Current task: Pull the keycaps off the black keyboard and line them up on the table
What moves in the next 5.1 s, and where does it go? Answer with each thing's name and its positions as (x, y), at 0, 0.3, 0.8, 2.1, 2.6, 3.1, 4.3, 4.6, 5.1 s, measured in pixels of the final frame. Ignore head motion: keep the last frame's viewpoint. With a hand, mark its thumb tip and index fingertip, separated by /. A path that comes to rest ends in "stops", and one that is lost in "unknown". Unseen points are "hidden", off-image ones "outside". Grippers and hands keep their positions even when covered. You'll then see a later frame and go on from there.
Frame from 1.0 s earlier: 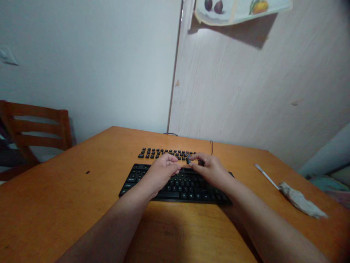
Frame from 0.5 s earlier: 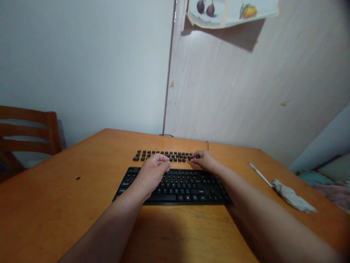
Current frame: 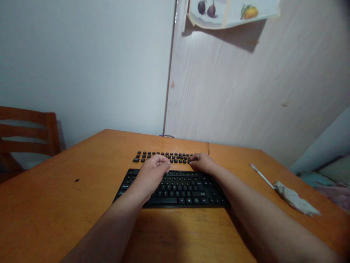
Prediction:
wire keycap puller: (195, 158) (195, 158) (206, 150) (203, 168) (198, 170) (200, 168) (201, 165) (198, 168) (203, 163)
small black keycap: hidden hidden hidden hidden hidden hidden (183, 176) (183, 177) (183, 183)
left hand: (170, 163)/(170, 164) (170, 163)/(170, 165) (170, 164)/(171, 165) (178, 173)/(177, 176) (179, 175)/(178, 178) (181, 180)/(180, 179) (185, 177)/(185, 175) (182, 179)/(183, 181) (184, 186)/(185, 185)
right hand: (192, 164)/(191, 164) (191, 164)/(191, 164) (201, 151)/(198, 155) (197, 174)/(196, 177) (192, 177)/(191, 179) (193, 174)/(193, 175) (189, 163)/(191, 168) (187, 171)/(185, 174) (194, 162)/(192, 173)

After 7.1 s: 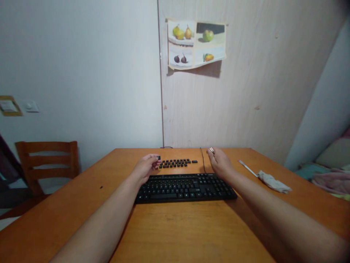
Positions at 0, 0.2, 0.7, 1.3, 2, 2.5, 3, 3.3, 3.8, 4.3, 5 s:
wire keycap puller: (212, 153) (195, 156) (174, 163) (194, 157) (195, 162) (195, 163) (198, 156) (202, 154) (204, 163) (201, 163) (201, 165)
small black keycap: (159, 158) (164, 161) (165, 164) (188, 160) (189, 163) stops
left hand: (159, 159)/(159, 158) (164, 163)/(164, 161) (166, 166)/(165, 166) (163, 166)/(163, 166) (164, 167)/(164, 171) (164, 167)/(164, 171) (165, 168)/(164, 172) (166, 169)/(165, 173) (166, 171)/(166, 174) stops
right hand: (208, 151)/(207, 156) (190, 156)/(189, 159) (168, 169)/(166, 166) (189, 161)/(190, 162) (191, 166)/(191, 166) (191, 167)/(191, 166) (194, 158)/(193, 161) (201, 149)/(197, 156) (197, 164)/(196, 166) (197, 158)/(196, 169) (198, 160)/(196, 172)

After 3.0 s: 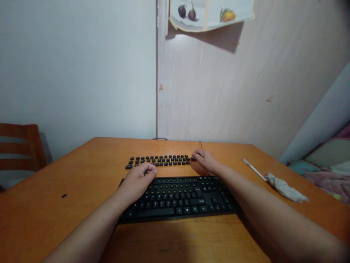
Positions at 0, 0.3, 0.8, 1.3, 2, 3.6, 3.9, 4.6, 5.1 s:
wire keycap puller: (199, 153) (206, 152) (212, 166) (208, 167) (209, 170) (212, 181) (209, 181) (204, 178) (204, 177)
left hand: (158, 170)/(157, 175) (160, 172)/(158, 176) (160, 174)/(159, 177) (161, 175)/(160, 178) (162, 176)/(160, 179) (162, 178)/(161, 180) stops
right hand: (194, 155)/(193, 159) (206, 146)/(200, 154) (203, 169)/(199, 169) (204, 161)/(201, 173) (206, 163)/(200, 178) (207, 190)/(201, 191) (204, 184)/(204, 190) (197, 183)/(201, 192) (198, 182)/(200, 187)

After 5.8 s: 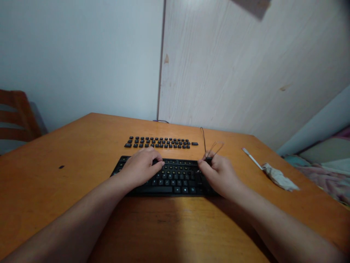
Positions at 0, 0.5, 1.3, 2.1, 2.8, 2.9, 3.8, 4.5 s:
wire keycap puller: (208, 159) (213, 154) (204, 164) (203, 161) (202, 166) (203, 164) (208, 155) (204, 159)
large black Enter keycap: (199, 176) (199, 176) (199, 176) (198, 176) (198, 176) (198, 176) (199, 167) (187, 170)
left hand: (163, 162)/(160, 164) (164, 163)/(161, 164) (164, 163)/(161, 164) (164, 164)/(161, 164) (164, 164)/(162, 164) (164, 164)/(162, 164) (164, 163)/(162, 164) (187, 172)/(185, 167)
right hand: (200, 162)/(203, 169) (204, 158)/(204, 162) (199, 171)/(199, 173) (195, 168)/(196, 170) (198, 174)/(198, 173) (198, 174)/(198, 174) (200, 161)/(203, 161) (192, 164)/(194, 164)

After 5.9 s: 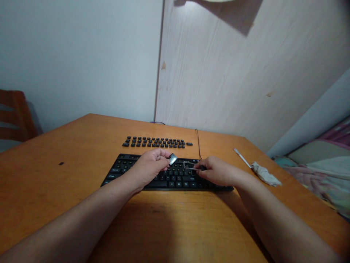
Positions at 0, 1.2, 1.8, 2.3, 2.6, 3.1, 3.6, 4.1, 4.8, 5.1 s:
wire keycap puller: (200, 168) (189, 162) (189, 162) (189, 165) (189, 165) (199, 156) (207, 146) (200, 146) (197, 146) (197, 146)
large black Enter keycap: (172, 159) (176, 161) (176, 162) (175, 162) (176, 162) (186, 154) (198, 146) (193, 147) (190, 147) (190, 147)
left hand: (172, 161)/(174, 158) (175, 164)/(175, 161) (174, 165)/(175, 162) (173, 166)/(174, 161) (176, 166)/(174, 162) (175, 163)/(174, 160) (160, 146)/(159, 149) (153, 141)/(151, 144) (152, 143)/(150, 149) (152, 143)/(150, 149)
right hand: (199, 174)/(193, 175) (178, 167)/(177, 159) (180, 167)/(178, 158) (180, 169)/(178, 160) (179, 170)/(178, 161) (188, 160)/(188, 151) (199, 150)/(198, 148) (195, 151)/(193, 147) (193, 151)/(190, 147) (192, 151)/(190, 148)

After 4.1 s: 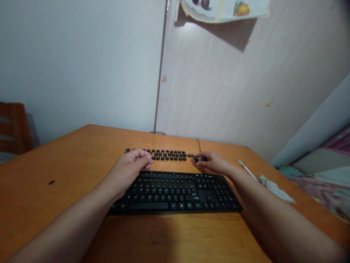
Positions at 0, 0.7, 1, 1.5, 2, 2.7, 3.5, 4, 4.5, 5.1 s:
wire keycap puller: (203, 159) (200, 158) (199, 158) (199, 158) (200, 158) (212, 154) (225, 165) (226, 166) (230, 165) (229, 166)
left hand: (154, 156)/(151, 158) (152, 158)/(150, 164) (153, 158)/(151, 164) (153, 158)/(151, 164) (153, 158)/(151, 165) (153, 158)/(151, 161) (112, 142)/(112, 142) (97, 153)/(96, 153) (118, 153)/(122, 156) (112, 151)/(126, 160)
right hand: (198, 163)/(195, 159) (195, 164)/(192, 159) (195, 164)/(192, 159) (195, 164)/(192, 159) (194, 164)/(193, 161) (204, 154)/(201, 154) (222, 153)/(216, 160) (226, 154)/(218, 161) (232, 154)/(222, 160) (231, 157)/(222, 161)

